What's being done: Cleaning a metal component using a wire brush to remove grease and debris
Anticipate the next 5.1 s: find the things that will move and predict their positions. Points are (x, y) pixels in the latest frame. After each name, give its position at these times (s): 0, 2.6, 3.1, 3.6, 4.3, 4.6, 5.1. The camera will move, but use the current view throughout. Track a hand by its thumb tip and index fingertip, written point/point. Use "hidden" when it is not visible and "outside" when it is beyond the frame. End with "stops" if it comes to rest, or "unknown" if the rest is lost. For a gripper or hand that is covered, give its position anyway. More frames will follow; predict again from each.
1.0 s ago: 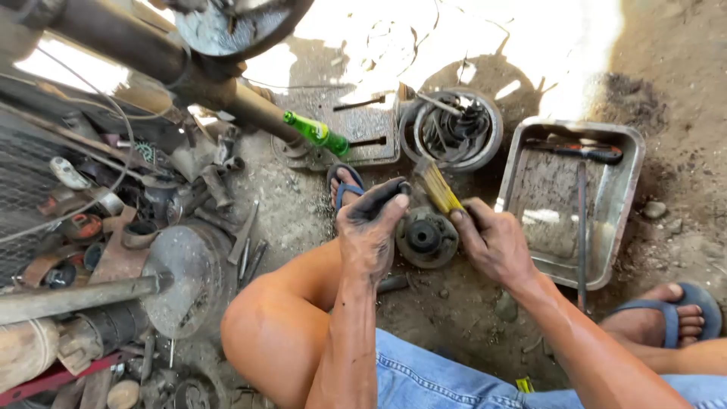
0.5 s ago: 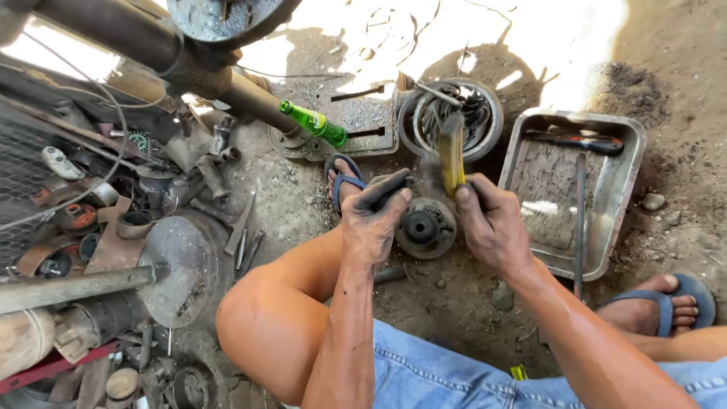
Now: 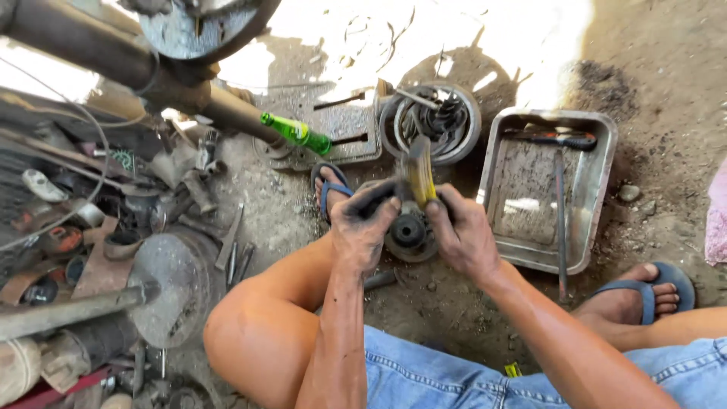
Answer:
yellow wire brush: (420, 176) hidden (446, 184) (450, 176) (481, 167) (629, 104) (647, 117)
small greasy metal component: (395, 189) (459, 226) (421, 204) (404, 201) (409, 204) (494, 238) (449, 236)
left hand: (403, 198)/(396, 181) (470, 226)/(465, 224) (418, 195)/(425, 199) (414, 204)/(412, 196) (410, 204)/(416, 205) (512, 228)/(493, 230) (452, 240)/(455, 238)

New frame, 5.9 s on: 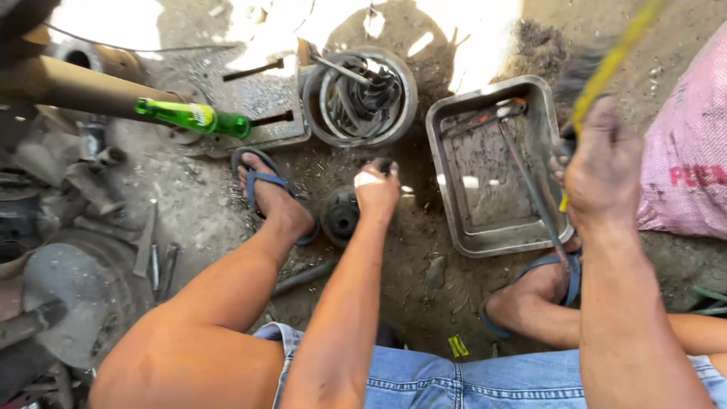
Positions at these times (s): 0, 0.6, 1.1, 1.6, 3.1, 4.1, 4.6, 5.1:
yellow wire brush: (608, 66) (412, 164) (387, 196) (398, 182) (368, 169) (374, 192) (380, 169) (370, 179)
small greasy metal component: (383, 166) (352, 211) (355, 214) (345, 212) (337, 201) (340, 197) (344, 192) (349, 197)
left hand: (397, 161)/(390, 159) (362, 220)/(355, 202) (360, 218)/(358, 212) (347, 211)/(353, 204) (336, 202)/(333, 197) (339, 198)/(332, 187) (346, 201)/(339, 193) (352, 202)/(342, 190)
right hand: (611, 95)/(570, 136) (432, 184)/(422, 219) (411, 210)/(411, 227) (416, 195)/(414, 212) (387, 213)/(383, 231) (392, 219)/(390, 238) (394, 210)/(385, 231) (385, 211)/(383, 227)

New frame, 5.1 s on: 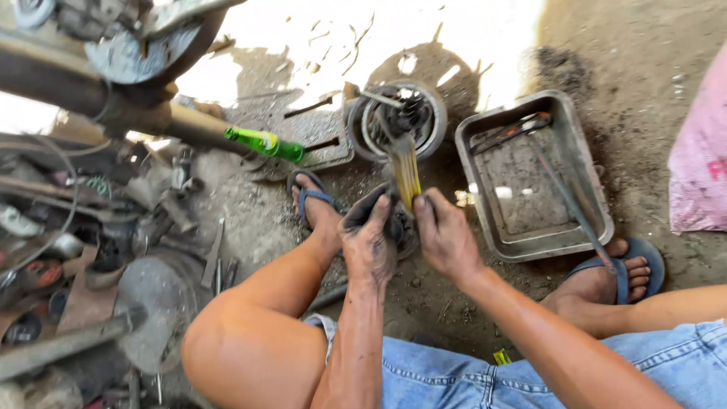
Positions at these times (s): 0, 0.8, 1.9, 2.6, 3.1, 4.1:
yellow wire brush: (406, 174) (403, 180) (461, 161) (415, 152) (402, 179) (415, 169)
small greasy metal component: (389, 192) (389, 198) (412, 201) (396, 199) (385, 198) (386, 194)
left hand: (391, 195)/(383, 187) (389, 197)/(386, 193) (409, 200)/(405, 194) (395, 197)/(389, 191) (390, 194)/(382, 187) (384, 194)/(378, 187)
right hand: (419, 199)/(419, 217) (419, 200)/(416, 223) (413, 189)/(434, 195) (428, 183)/(419, 209) (417, 202)/(414, 225) (428, 202)/(420, 226)

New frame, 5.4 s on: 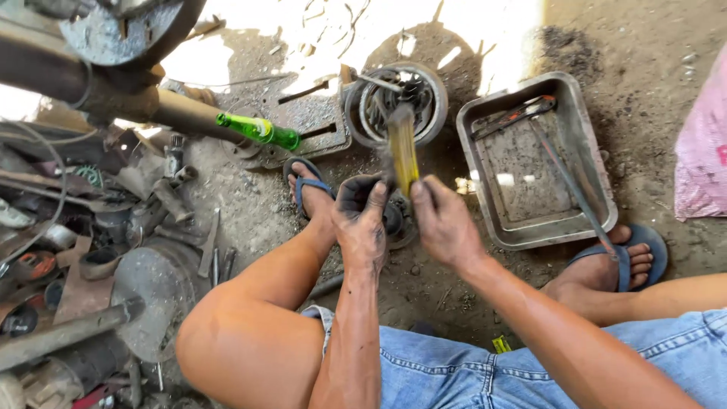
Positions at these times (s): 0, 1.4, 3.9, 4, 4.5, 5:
yellow wire brush: (403, 151) (650, 125) hidden (621, 107) (619, 95) (601, 60)
small greasy metal component: (385, 182) (504, 201) hidden hidden hidden (433, 145)
left hand: (384, 183)/(375, 179) (522, 198)/(501, 209) (424, 212)/(429, 215) (425, 212)/(428, 216) (422, 225)/(428, 213) (432, 143)/(432, 137)
right hand: (418, 188)/(414, 211) (709, 143)/outside unknown

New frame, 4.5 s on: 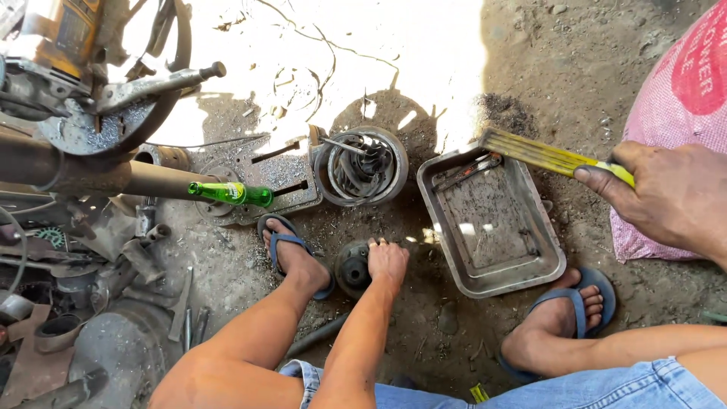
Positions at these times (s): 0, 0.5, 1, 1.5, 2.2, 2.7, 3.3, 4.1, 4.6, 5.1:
yellow wire brush: (548, 157) (527, 132) (372, 219) (364, 253) (375, 223) (386, 246) (427, 215) (419, 205) (385, 234) (392, 218)
small greasy metal component: hidden (394, 203) (365, 244) (339, 251) (367, 250) (365, 247) (393, 256) (390, 255) (363, 243) (372, 248)
left hand: (395, 269)/(401, 257) (393, 202)/(393, 195) (359, 241)/(356, 238) (343, 246)/(339, 244) (372, 243)/(369, 242) (372, 242)/(370, 241) (395, 252)/(392, 247) (388, 250)/(388, 244) (364, 244)/(363, 237) (372, 246)/(374, 240)
right hand: (582, 176)/(630, 179) (557, 158)/(588, 173) (389, 250)/(396, 264) (388, 267)/(395, 284) (398, 251)/(399, 263) (407, 266)/(408, 268) (394, 245)/(413, 249) (389, 248)/(412, 251) (402, 260)/(410, 274) (402, 254)/(402, 265)

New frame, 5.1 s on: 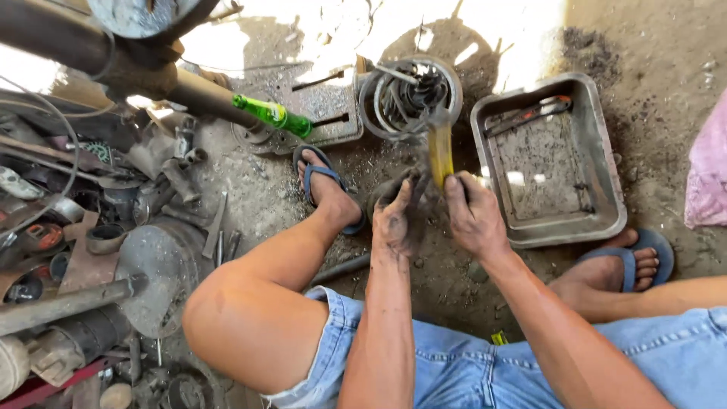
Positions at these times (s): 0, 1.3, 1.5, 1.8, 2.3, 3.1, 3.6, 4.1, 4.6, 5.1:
yellow wire brush: (440, 151) (432, 172) (443, 142) (441, 157) (456, 147) (435, 172) (433, 171) (582, 97) (633, 105) (600, 105)
small greasy metal component: (415, 182) (415, 182) (416, 176) (412, 178) (416, 179) (414, 181) (414, 178) (452, 204) (441, 175) hidden
left hand: (415, 179)/(416, 174) (418, 178)/(413, 170) (419, 178)/(415, 170) (416, 174)/(413, 171) (412, 177)/(408, 171) (417, 176)/(413, 170) (415, 181)/(409, 172) (459, 187)/(453, 193) (446, 184)/(443, 175) (394, 189)/(391, 180)
right hand: (446, 190)/(442, 203) (445, 193)/(446, 212) (447, 181)/(443, 200) (448, 185)/(446, 200) (462, 183)/(453, 203) (444, 198)/(439, 211) (443, 204)/(440, 218) (576, 120)/(535, 155) (650, 113)/(605, 141) (616, 111)/(580, 143)

